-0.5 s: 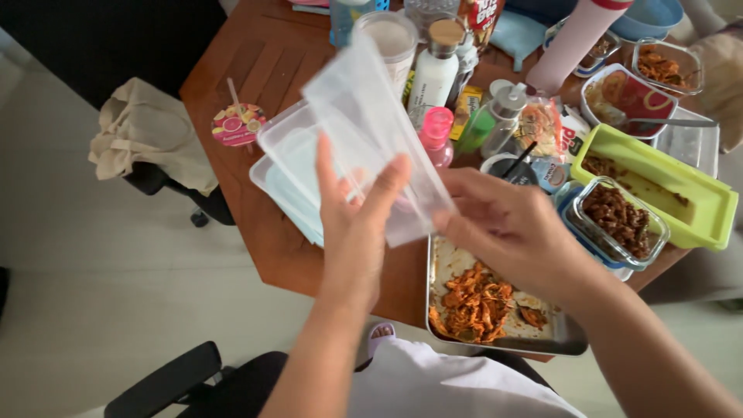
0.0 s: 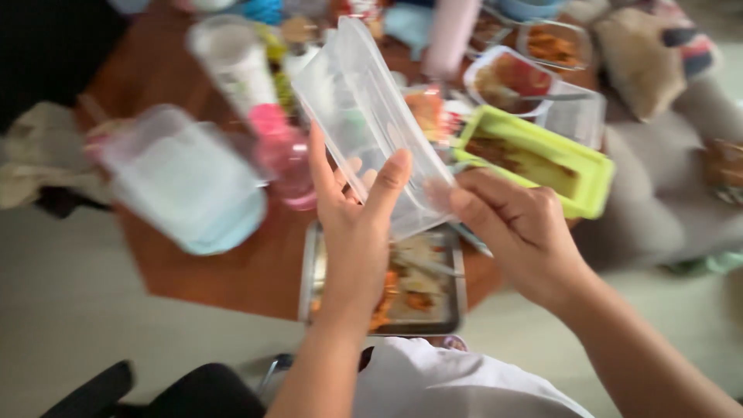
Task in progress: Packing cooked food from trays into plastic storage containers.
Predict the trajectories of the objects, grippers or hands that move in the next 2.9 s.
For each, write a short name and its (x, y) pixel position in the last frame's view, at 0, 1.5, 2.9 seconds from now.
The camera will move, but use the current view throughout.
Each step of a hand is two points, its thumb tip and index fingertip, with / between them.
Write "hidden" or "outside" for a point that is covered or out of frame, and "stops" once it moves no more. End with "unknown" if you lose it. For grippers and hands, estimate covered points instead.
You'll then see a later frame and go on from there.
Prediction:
clear plastic container: (366, 134) (447, 206) (305, 297)
clear plastic lid: (397, 116) (462, 100) (461, 116)
metal spoon: (464, 235) hidden (449, 239)
left hand: (396, 159)/(318, 122) (386, 221)/(420, 182) (264, 314)/(279, 291)
right hand: (458, 193)/(445, 193) (491, 116)/(485, 120) (469, 253)/(465, 244)

